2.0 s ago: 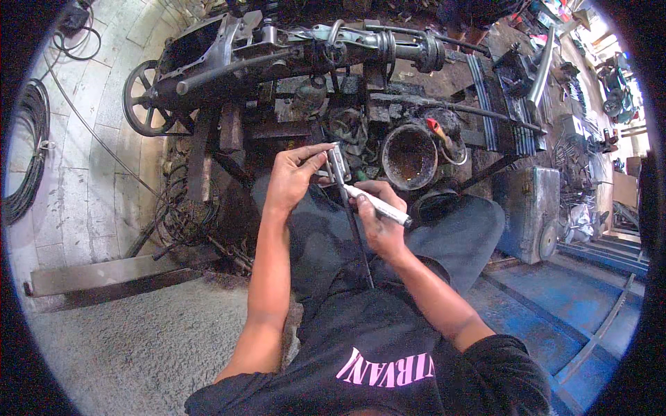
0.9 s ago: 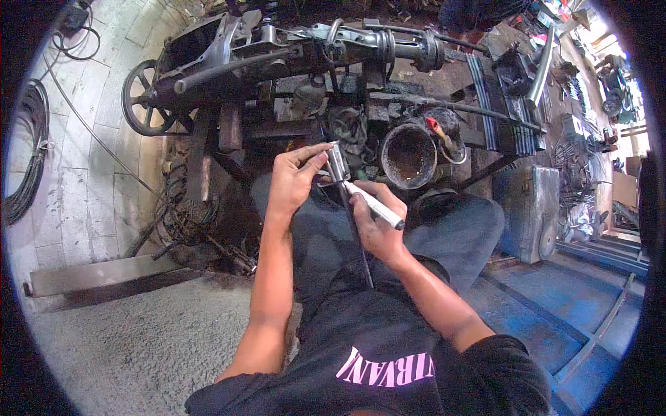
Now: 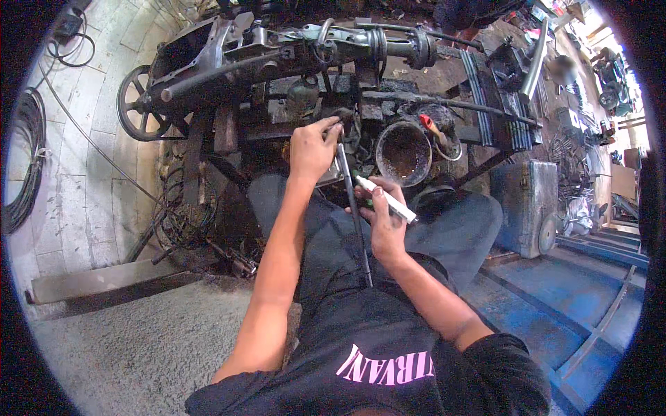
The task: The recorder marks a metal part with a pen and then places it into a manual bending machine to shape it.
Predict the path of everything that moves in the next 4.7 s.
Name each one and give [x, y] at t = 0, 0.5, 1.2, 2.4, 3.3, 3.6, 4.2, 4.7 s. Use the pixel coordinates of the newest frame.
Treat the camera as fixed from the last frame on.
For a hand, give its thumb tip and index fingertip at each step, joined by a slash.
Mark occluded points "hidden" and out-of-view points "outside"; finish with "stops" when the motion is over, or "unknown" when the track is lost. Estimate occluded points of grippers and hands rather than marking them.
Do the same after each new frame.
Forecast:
white marker pen: [386, 199] [376, 206] [376, 206] [373, 207] [371, 210] [370, 212] [371, 210] [365, 216]
short silver metal pin: [341, 145] [344, 129] stops
small metal gauge piece: hidden hidden [337, 163] [319, 146] [335, 160] [335, 161] [332, 161] [330, 158]
left hand: [338, 127]/[333, 121] [334, 144]/[338, 146] [331, 146]/[334, 146] [320, 147]/[327, 142] [328, 156]/[330, 147] stops
right hand: [378, 187]/[371, 180] [358, 199]/[360, 186] [355, 198]/[357, 186] [353, 201]/[355, 189] [350, 203]/[354, 190] [350, 205]/[354, 190] [352, 204]/[355, 189] [346, 209]/[349, 192]

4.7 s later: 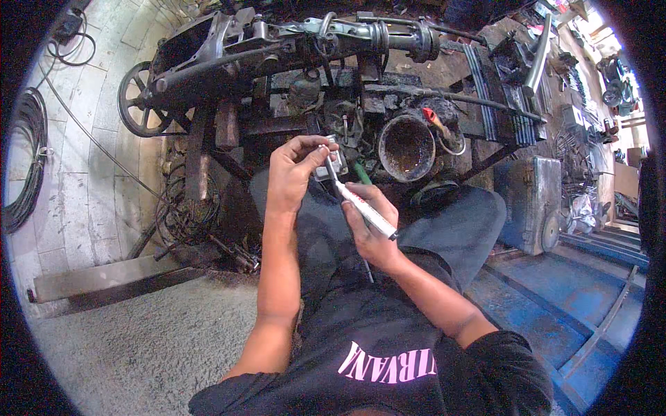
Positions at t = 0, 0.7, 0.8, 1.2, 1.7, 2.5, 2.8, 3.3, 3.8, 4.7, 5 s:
white marker pen: [366, 210] [368, 208] [366, 210] [366, 210] [369, 217] [502, 188] [523, 205] [520, 231] [529, 200] [527, 164] [526, 157]
dark steel rod: [348, 212] [347, 211] [347, 211] [347, 211] [344, 211] [480, 176] [500, 186] [511, 173] [521, 148] [515, 118] [514, 114]
left hand: [325, 149]/[328, 143] [322, 149]/[328, 141] [322, 149]/[328, 141] [323, 148]/[327, 140] [317, 148]/[326, 137] [462, 200]/[464, 195] [494, 202]/[493, 201] [512, 177]/[509, 177] [513, 140]/[506, 132] [509, 131]/[497, 116] [512, 133]/[502, 118]
right hand: [347, 203]/[351, 187] [348, 202]/[351, 186] [347, 204]/[349, 187] [347, 202]/[349, 186] [348, 211]/[350, 192] [486, 169]/[496, 158] [518, 188]/[524, 179] [517, 216]/[524, 207] [524, 189]/[537, 183] [523, 151]/[536, 152] [520, 144]/[533, 146]

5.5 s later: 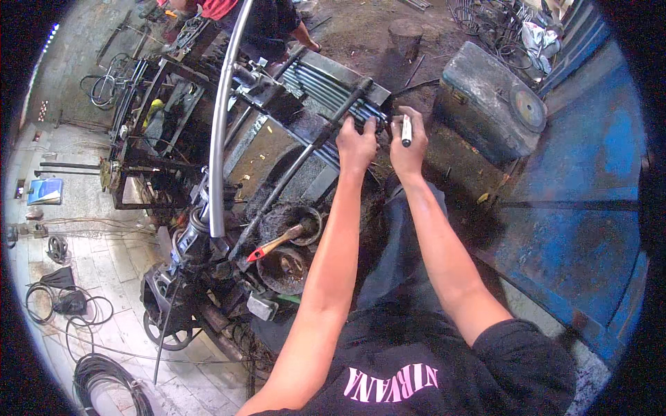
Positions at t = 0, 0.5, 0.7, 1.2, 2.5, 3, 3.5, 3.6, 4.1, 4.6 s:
white marker pen: [407, 129] [405, 135] [410, 152] [355, 184] [389, 194] [352, 181] hidden hidden hidden hidden
left hand: [372, 119]/[362, 125] [372, 118]/[355, 123] [366, 132]/[357, 133] [340, 210]/[335, 196] [362, 199]/[359, 192] [339, 212]/[337, 212] [281, 144]/[271, 133] [341, 207]/[331, 197] [329, 237]/[320, 229] [319, 234]/[311, 228]
right hand: [394, 122]/[401, 110] [393, 130]/[399, 114] [393, 143]/[400, 130] [354, 174]/[350, 159] [375, 188]/[373, 181] [334, 183]/[339, 176] [338, 186]/[340, 178] [326, 178]/[327, 170] [312, 176]/[313, 169] [313, 167]/[312, 160]

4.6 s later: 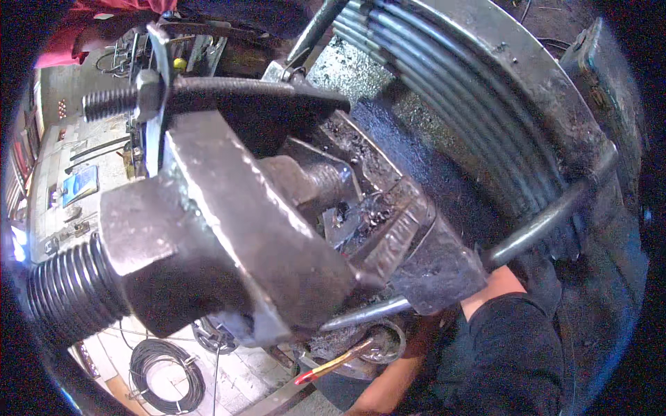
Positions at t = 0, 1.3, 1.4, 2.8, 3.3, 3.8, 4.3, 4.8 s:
white marker pen: hidden [398, 154] [388, 153] hidden [563, 363] hidden outside [322, 361]
dark steel rod: hidden hidden hidden hidden [576, 354] outside [348, 374] [370, 368]
left hand: [393, 240]/[384, 228] [385, 240]/[381, 231] [371, 236]/[367, 228] [400, 256]/[405, 249] [453, 336]/[457, 316] outside [332, 370]/[342, 363] [358, 365]/[366, 358]
right hand: [392, 149]/[391, 137] [403, 156]/[402, 143] [387, 155]/[386, 141] [443, 192]/[451, 179] [566, 351]/[572, 362] unknown

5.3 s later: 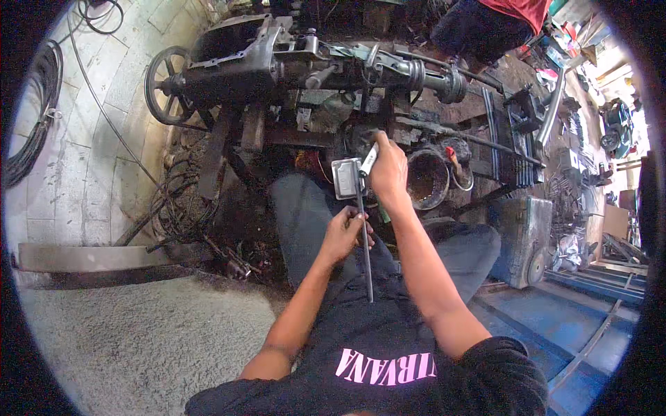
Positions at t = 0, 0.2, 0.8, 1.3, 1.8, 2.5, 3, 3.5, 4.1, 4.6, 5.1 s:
white marker pen: [369, 159] [380, 172] [377, 170] [392, 181] [393, 179] [397, 178] [397, 178] [422, 198] [411, 205] [402, 216] [398, 214]
left hand: [361, 214]/[363, 215] [351, 209]/[352, 210] [349, 168]/[351, 155] [347, 168]/[351, 160] [367, 187]/[366, 162] [371, 202]/[367, 160] [371, 200]/[365, 161] [370, 202]/[365, 163] [345, 180]/[360, 162] stops
right hand: [374, 152]/[376, 140] [367, 168]/[373, 155] [362, 168]/[368, 153] [364, 179]/[368, 162] [371, 173]/[376, 158] [372, 176]/[376, 158] [371, 173]/[375, 160] [409, 183]/[393, 178] [398, 193]/[387, 187] [382, 207]/[380, 195] [380, 203]/[378, 189]

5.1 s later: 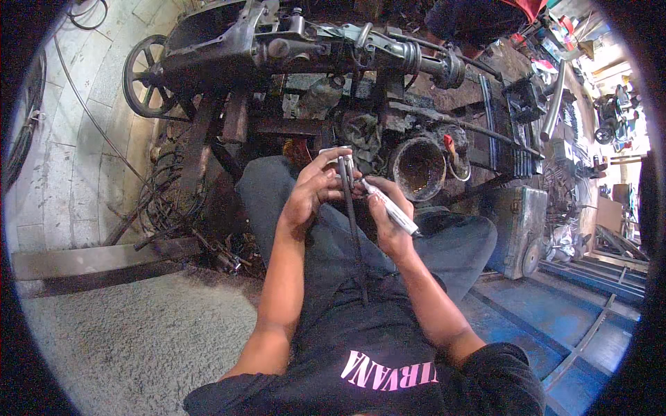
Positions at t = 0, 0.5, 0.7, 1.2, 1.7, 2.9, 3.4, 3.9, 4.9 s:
white marker pen: [391, 208] [397, 207] [390, 209] [381, 213] [379, 213] [382, 239] [387, 239] [388, 250] [387, 226]
dark steel rod: [355, 230] [354, 230] [354, 230] [355, 230] [355, 230] [361, 218] [368, 224] stops
short silver metal pin: [350, 171] [349, 171] [349, 171] [349, 171] [349, 171] [357, 141] [361, 141] [367, 142] [367, 142]
left hand: [331, 173]/[348, 151] [331, 174]/[348, 151] [331, 175]/[346, 152] [331, 173]/[346, 151] [330, 174]/[347, 151] [355, 130]/[359, 125] [357, 138]/[363, 128] [348, 148]/[357, 156] [351, 166]/[356, 168]
right hand: [372, 196]/[370, 180] [379, 194]/[379, 185] [370, 197]/[372, 192] [360, 203]/[365, 193] [358, 203]/[363, 193] [357, 237]/[365, 214] [363, 233]/[371, 211] [366, 235]/[373, 216] [375, 215]/[377, 207]

